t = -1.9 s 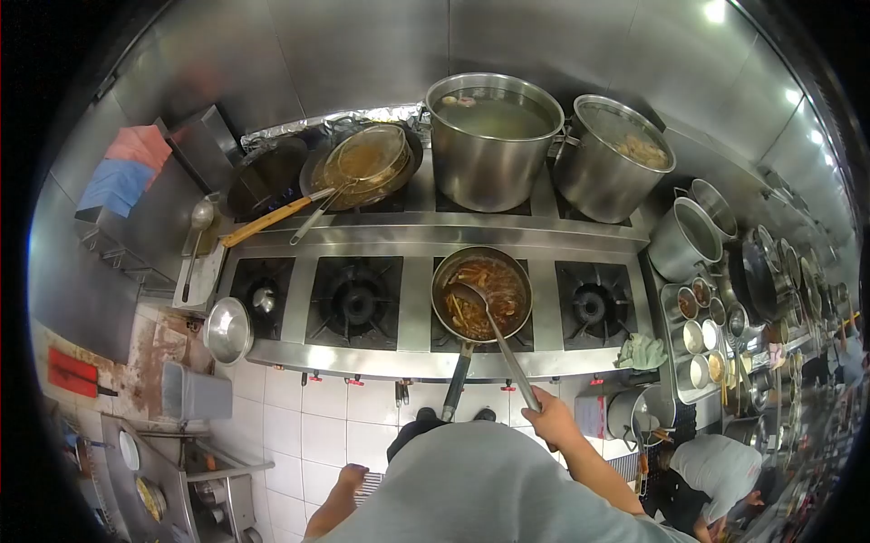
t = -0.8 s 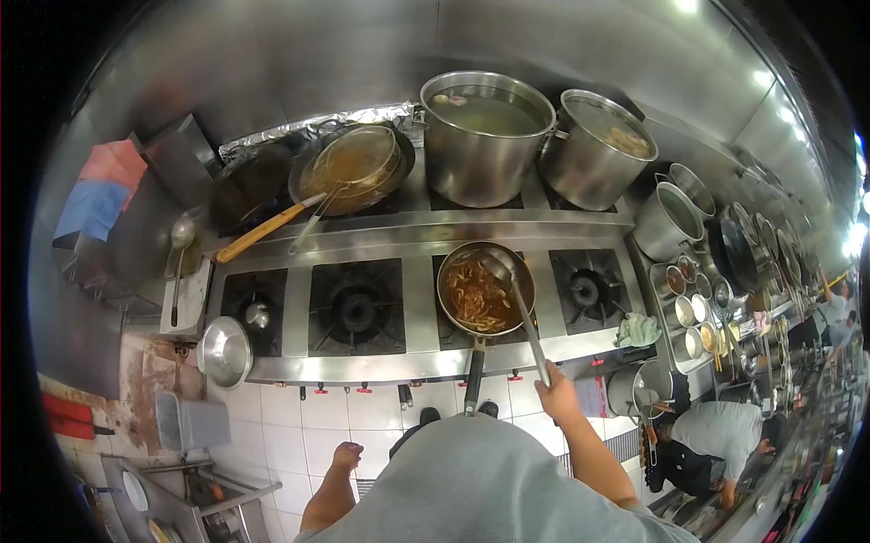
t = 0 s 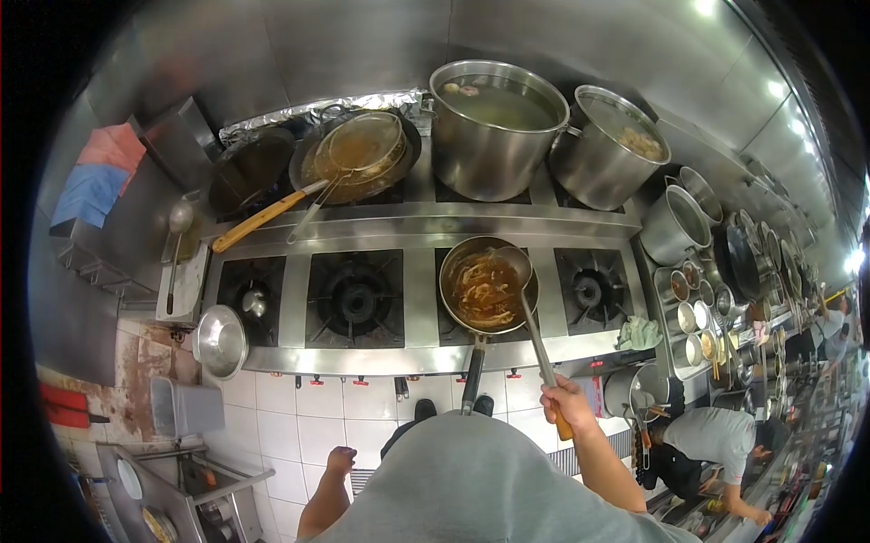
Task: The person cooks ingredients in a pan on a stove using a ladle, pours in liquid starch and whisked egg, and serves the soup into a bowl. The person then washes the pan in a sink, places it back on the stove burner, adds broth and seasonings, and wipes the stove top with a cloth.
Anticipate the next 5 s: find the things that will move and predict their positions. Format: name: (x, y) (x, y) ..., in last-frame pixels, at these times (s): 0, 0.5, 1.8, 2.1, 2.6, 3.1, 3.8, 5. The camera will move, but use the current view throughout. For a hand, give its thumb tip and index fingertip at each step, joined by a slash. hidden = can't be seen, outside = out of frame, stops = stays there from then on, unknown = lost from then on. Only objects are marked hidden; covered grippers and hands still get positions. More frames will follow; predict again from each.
long steel ladle with wooden handle: (533, 330) (509, 329) (518, 353) (534, 342) (541, 341) (510, 341) (528, 333) (542, 339)
left hand: (358, 453)/(354, 451) (356, 443)/(354, 445) (361, 442)/(360, 443) (360, 447)/(359, 448) (363, 440)/(361, 441) (362, 439)/(362, 440) (363, 443)/(362, 446) (417, 398)/(417, 397)
right hand: (544, 385)/(538, 377) (514, 384)/(513, 377) (543, 394)/(531, 389) (552, 395)/(543, 384) (543, 401)/(542, 386) (527, 403)/(533, 379) (531, 379)/(537, 364) (547, 408)/(556, 388)

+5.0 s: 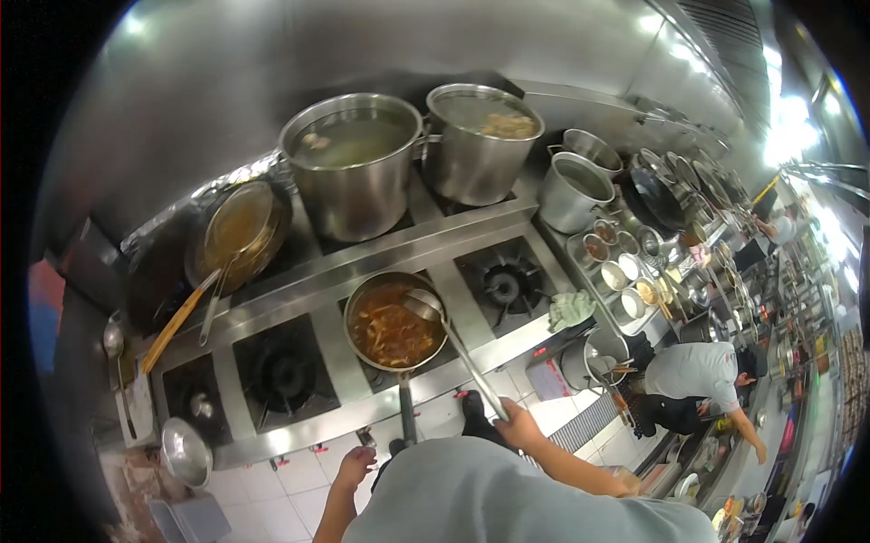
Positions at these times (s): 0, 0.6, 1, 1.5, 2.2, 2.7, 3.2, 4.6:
long steel ladle with wooden handle: (464, 356) (462, 180) (413, 138) (410, 146) (607, 182) (607, 198) (636, 210) outside
left hand: (372, 449)/(373, 447) (402, 492)/(401, 484) (434, 497)/(428, 494) (367, 495)/(363, 491) (374, 452)/(372, 451) (364, 466)/(359, 463) (329, 360)/(315, 356) (623, 484)/(630, 478)
right hand: (495, 420)/(497, 398) (510, 254)/(492, 236) (440, 148)/(439, 147) (457, 197)/(447, 163) (603, 218)/(604, 211) (610, 214)/(609, 216) (646, 227)/(636, 226) outside

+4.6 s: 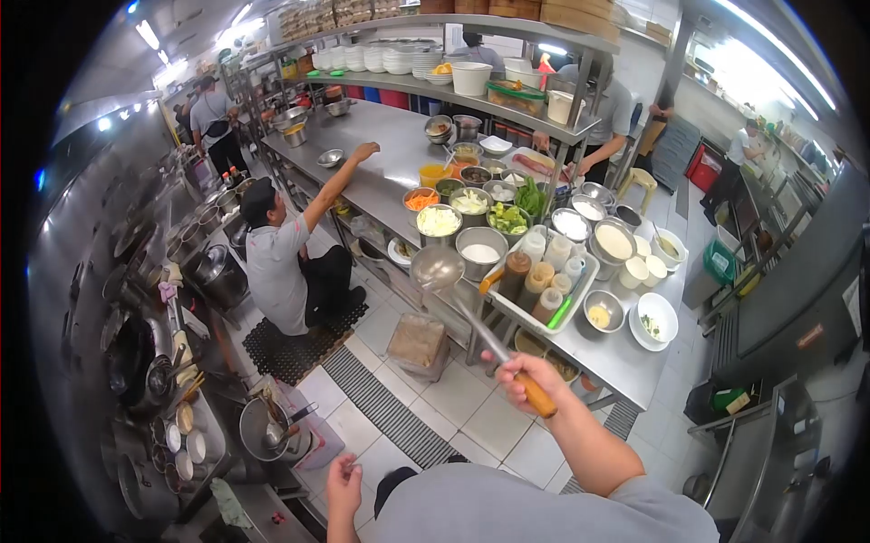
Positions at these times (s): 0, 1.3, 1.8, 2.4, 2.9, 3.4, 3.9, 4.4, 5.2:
long steel ladle with wooden handle: (477, 324) (496, 270) (489, 273) (484, 282) (486, 283) (489, 268) (480, 279) (495, 271) (483, 263)
left hand: (359, 466)/(351, 454) (465, 267)/(465, 271) (469, 261)/(465, 269) (463, 253)/(462, 264) (473, 267)/(469, 278) (459, 256)/(454, 263) (468, 260)/(460, 268) (468, 264)/(460, 270) (464, 267)/(461, 271)
right hand: (509, 361)/(489, 356) (490, 328)/(511, 310) (485, 325)/(505, 309) (480, 337)/(503, 319) (482, 331)/(502, 313) (485, 316)/(507, 302) (471, 322)/(494, 308) (487, 310)/(508, 301) (486, 286)/(495, 292)

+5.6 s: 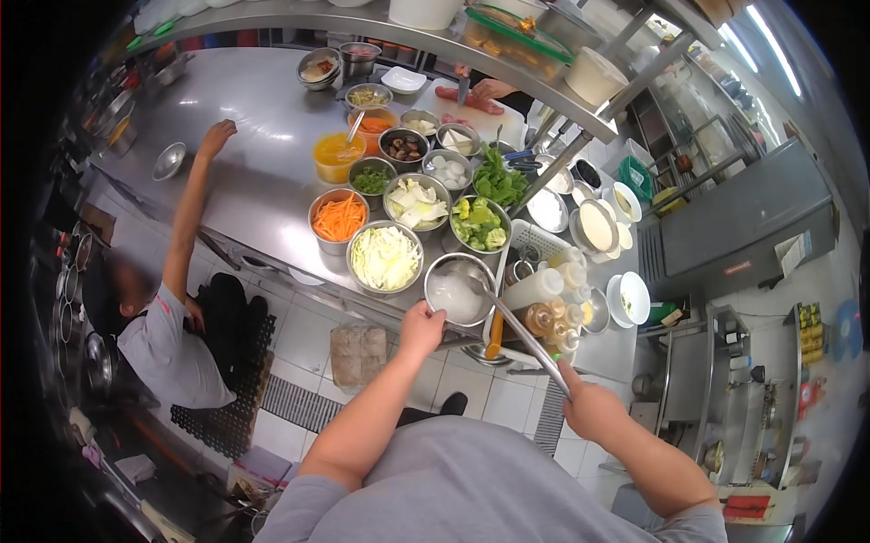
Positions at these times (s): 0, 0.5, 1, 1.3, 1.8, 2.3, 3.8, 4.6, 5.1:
long steel ladle with wooden handle: (521, 331) (509, 346) (524, 349) (510, 364) (500, 494) outside outside outside outside
steel bowl of white starch slurry: (461, 291) (462, 286) (448, 313) (421, 354) (432, 500) outside outside outside outside
left hand: (442, 308)/(440, 311) (448, 305)/(444, 312) (425, 332)/(428, 335) (408, 383)/(412, 383) (442, 518)/(445, 517) outside outside outside outside
right hand: (569, 404)/(567, 360) (564, 418)/(559, 380) (585, 424)/(577, 383) (591, 410)/(573, 372) (575, 467)/(542, 467) outside outside outside outside

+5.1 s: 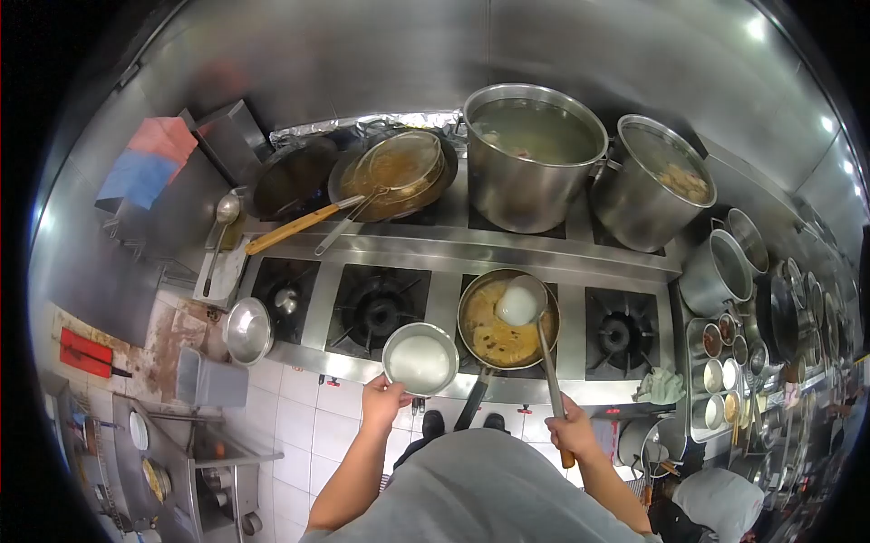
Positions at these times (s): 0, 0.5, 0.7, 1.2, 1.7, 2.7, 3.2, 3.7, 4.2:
long steel ladle with wooden handle: (548, 360) (530, 367) (527, 373) (550, 351) (516, 382) (526, 395) (543, 359) (550, 365) (551, 376)
steel bowl of white starch slurry: (420, 360) (401, 373) (402, 374) (397, 376) (392, 376) (399, 374) (406, 349) stops
left hand: (401, 379)/(403, 380) (384, 394)/(386, 394) (385, 395)/(386, 395) (379, 396)/(381, 395) (376, 397)/(377, 395) (381, 394)/(384, 393) (387, 371)/(390, 369) stops
right hand: (547, 421)/(549, 395) (537, 421)/(536, 402) (538, 420)/(537, 409) (550, 411)/(563, 379) (536, 435)/(528, 418) (536, 441)/(530, 422) (541, 415)/(543, 389) (553, 423)/(556, 394) (556, 430)/(569, 398)

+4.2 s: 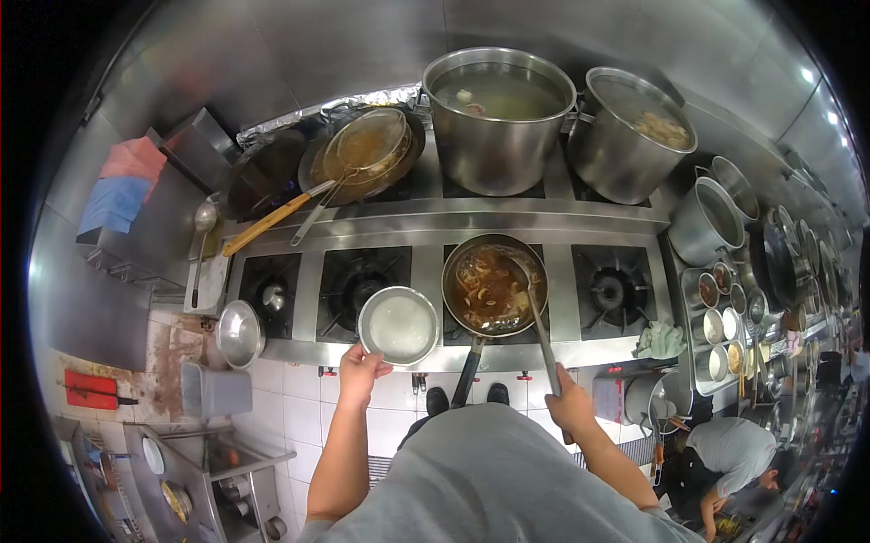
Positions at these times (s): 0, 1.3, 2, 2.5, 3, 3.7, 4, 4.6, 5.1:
long steel ladle with wooden handle: (544, 339) (554, 329) (562, 318) (552, 344) (563, 309) (560, 328) (565, 309) (558, 341) (559, 328)
steel bowl of white starch slurry: (398, 326) (469, 252) (481, 246) (482, 240) (480, 236) (482, 231) stops
left hand: (380, 351)/(382, 347) (449, 278)/(441, 288) (459, 272)/(450, 280) (460, 266)/(452, 275) (458, 262)/(449, 272) (461, 258)/(451, 268) stops
right hand: (556, 395)/(565, 360) (575, 385)/(576, 355) (581, 373)/(586, 338) (574, 385)/(561, 368) (585, 367)/(588, 332) (580, 375)/(571, 355) (586, 368)/(590, 333) (576, 379)/(565, 369) (580, 378)/(586, 343)

